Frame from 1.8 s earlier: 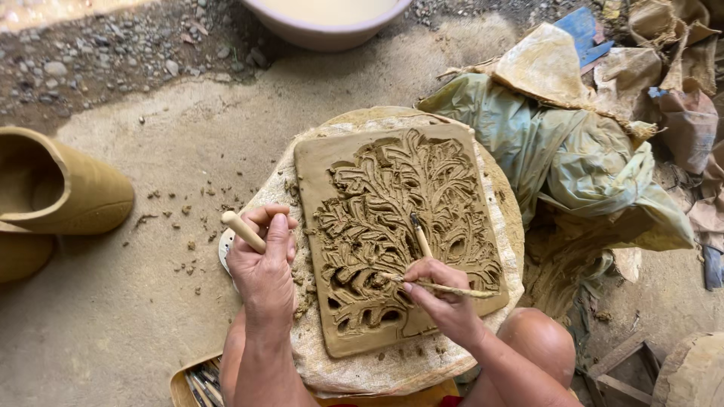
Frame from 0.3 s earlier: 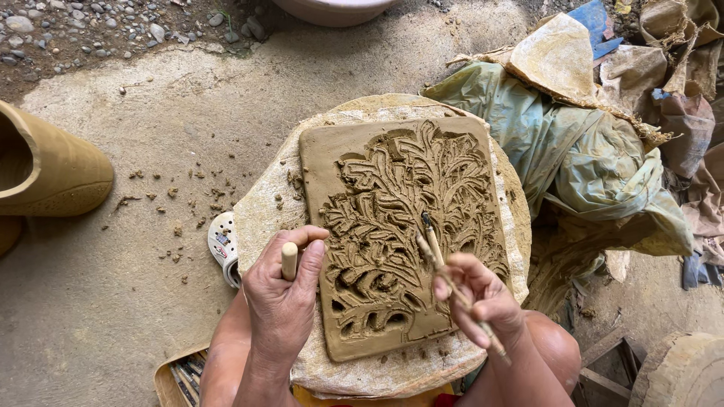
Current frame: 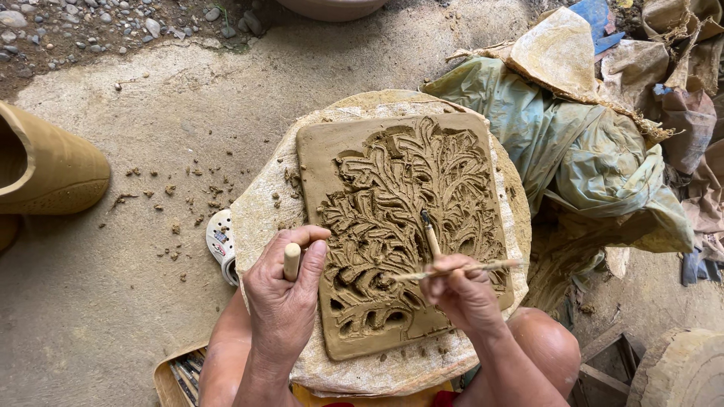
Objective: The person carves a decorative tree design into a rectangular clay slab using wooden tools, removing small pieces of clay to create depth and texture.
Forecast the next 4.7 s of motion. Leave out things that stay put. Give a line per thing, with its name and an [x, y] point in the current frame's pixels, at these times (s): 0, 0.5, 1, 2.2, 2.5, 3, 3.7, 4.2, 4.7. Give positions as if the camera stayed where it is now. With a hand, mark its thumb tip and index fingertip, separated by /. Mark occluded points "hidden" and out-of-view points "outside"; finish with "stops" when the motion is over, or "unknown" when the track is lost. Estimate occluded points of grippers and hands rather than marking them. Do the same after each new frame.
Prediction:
thin clay-stained carving stick: [455, 271] [437, 293] [433, 300] [451, 293] [467, 313] [463, 275] [434, 282] [418, 283] [413, 286]
thick pale wooden-handled carving tool: [292, 260] [294, 267] [295, 268] [303, 267] [383, 288] [279, 257] [281, 260] stops
left hand: [324, 243]/[325, 235] [324, 247]/[325, 237] [326, 249]/[327, 239] [332, 251]/[336, 241] [400, 288]/[403, 273] [305, 239]/[314, 230] [313, 240]/[316, 227] stops
right hand: [455, 274]/[444, 274] [406, 282]/[403, 284] [398, 290]/[398, 285] [418, 281]/[413, 283] [423, 304]/[426, 296] [416, 283]/[416, 281] [393, 289]/[396, 284] [378, 291]/[382, 283] [377, 290]/[381, 284]

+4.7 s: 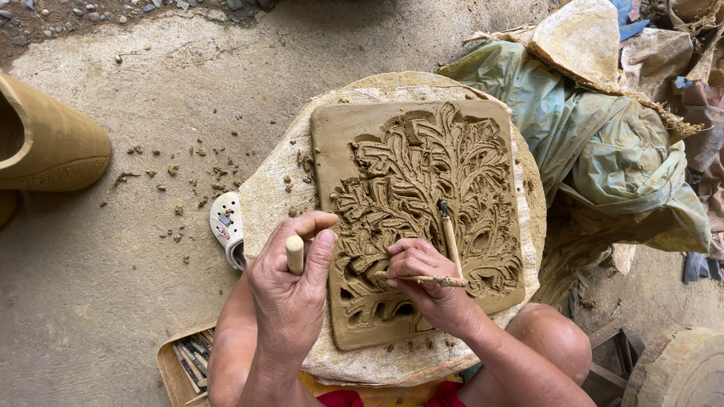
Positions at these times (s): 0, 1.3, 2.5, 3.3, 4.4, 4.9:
thin clay-stained carving stick: [424, 279] [429, 272] [481, 266] [446, 265] [433, 275] [433, 272]
thick pale wooden-handled carving tool: [295, 254] [295, 256] [343, 259] [230, 254] [269, 254] [274, 256]
left hand: [331, 233]/[333, 219] [332, 236]/[333, 221] [369, 251]/[371, 240] [256, 221]/[260, 216] [304, 228]/[296, 208] [308, 229]/[297, 209]
right hand: [386, 282]/[391, 276] [392, 276]/[397, 272] [427, 263]/[427, 261] [405, 274]/[405, 273] [393, 281]/[400, 276] [394, 278]/[398, 272]

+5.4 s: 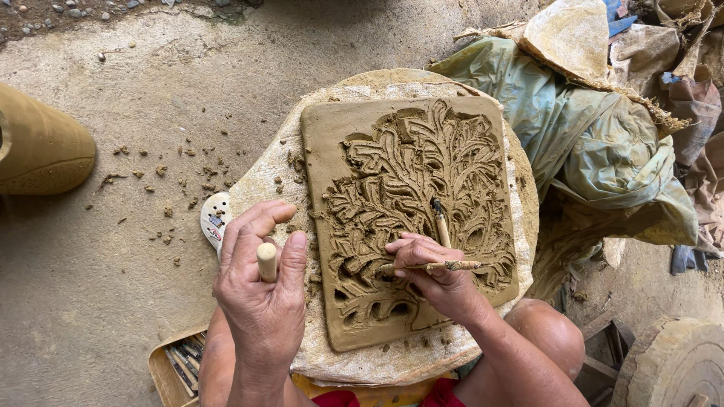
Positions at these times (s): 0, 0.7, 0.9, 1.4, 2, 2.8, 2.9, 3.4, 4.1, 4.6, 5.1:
thin clay-stained carving stick: [432, 267] [436, 260] [438, 258] [470, 295] [506, 267] [464, 249] [459, 247] [435, 238] stops
thick pale wooden-handled carving tool: [267, 261] [264, 264] [263, 263] [359, 259] [231, 213] [396, 255] [410, 270] [458, 284] [452, 283] [470, 314] [563, 343]
round sack-covered turntable: [384, 227] [384, 227] [384, 227] [384, 227] [384, 227] [384, 227] [384, 227] [384, 227] [387, 226] [391, 244] [398, 232]
left hand: [303, 234]/[291, 214] [301, 234]/[290, 214] [300, 235]/[289, 215] [387, 260]/[384, 237] [243, 215]/[243, 232] [419, 271]/[443, 229] [430, 291]/[444, 232] [324, 207]/[266, 167] [330, 215]/[309, 178] [413, 284]/[404, 281] [304, 228]/[275, 228]
right hand: [395, 272]/[399, 269] [399, 266]/[404, 265] [400, 265]/[406, 264] [420, 276]/[427, 267] [471, 287]/[460, 286] [396, 297]/[394, 280] [397, 290]/[399, 287] [428, 281]/[421, 280] [422, 276]/[420, 279] [442, 311]/[437, 292] [534, 335]/[535, 320]

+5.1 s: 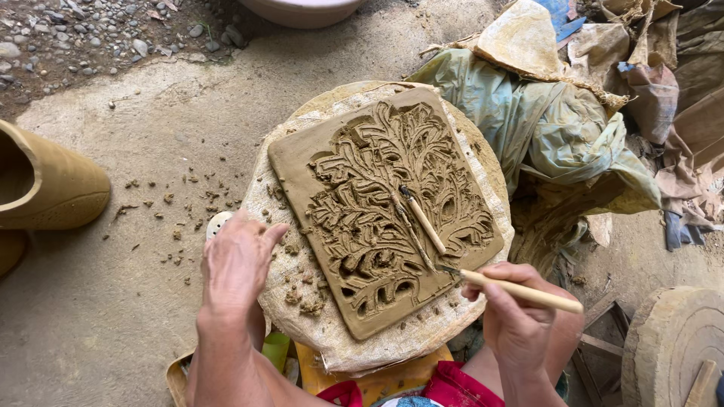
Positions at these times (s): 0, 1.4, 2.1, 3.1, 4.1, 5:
thick pale wooden-handled carving tool: [518, 292] [419, 261] [414, 258] [409, 241] [403, 249] [391, 259]
left hand: [284, 232]/[260, 237] [292, 218]/[241, 190] [300, 223]/[251, 189] [298, 260]/[242, 202] [372, 341]/[320, 283] [365, 336]/[324, 279]
right hand: [494, 290]/[492, 275] [394, 258]/[394, 258] [391, 255]/[391, 256] [385, 245]/[385, 250] [381, 248]/[384, 252] [369, 259]/[377, 264]

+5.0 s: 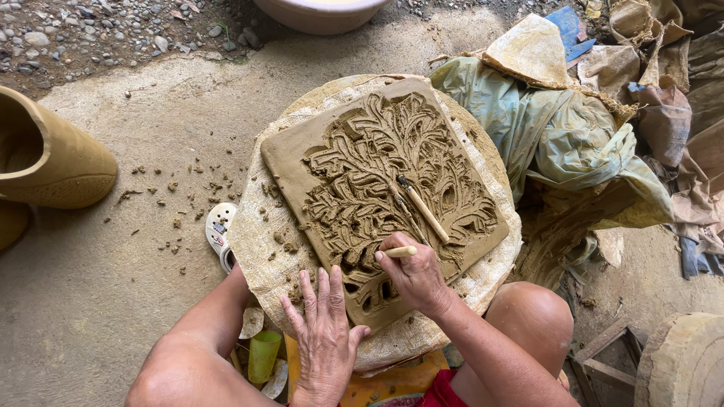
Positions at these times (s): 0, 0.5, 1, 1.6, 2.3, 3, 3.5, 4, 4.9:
thick pale wooden-handled carving tool: [399, 252] [419, 247] [400, 312] [416, 257] [399, 252] [403, 258] [397, 245] [392, 245] [413, 271]
left hand: [368, 331]/[332, 266] [371, 327]/[333, 263] [372, 314]/[359, 303] [350, 313]/[344, 304] [352, 322]/[338, 318] [354, 318]/[341, 304] [353, 320]/[340, 305] [353, 321]/[340, 293] [368, 316]/[346, 298]
right hand: [377, 251]/[384, 256] [395, 247]/[397, 256] [374, 338]/[372, 313] [393, 257]/[396, 263] [378, 250]/[383, 260] [383, 252]/[391, 258] [376, 244]/[385, 252] [374, 249]/[389, 251] [390, 285]/[394, 288]

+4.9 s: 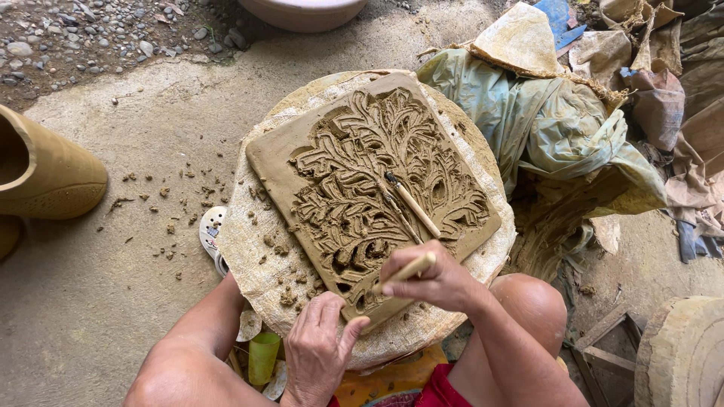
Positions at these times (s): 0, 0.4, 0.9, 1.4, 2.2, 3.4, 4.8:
thick pale wooden-handled carving tool: [407, 271] [414, 314] [433, 242] [408, 246] [392, 251] [407, 258] [422, 252]
left hand: [364, 318]/[341, 300] [387, 332]/[375, 324] [388, 346]/[382, 343] [393, 370]/[393, 356] [387, 363]/[385, 342] [388, 363]/[384, 346] [384, 338]/[377, 334]
right hand: [384, 286]/[388, 288] [399, 340]/[384, 326] [411, 248]/[405, 250] [389, 244]/[392, 249] [374, 252]/[381, 252] [392, 260]/[389, 258] [402, 255]/[407, 267]

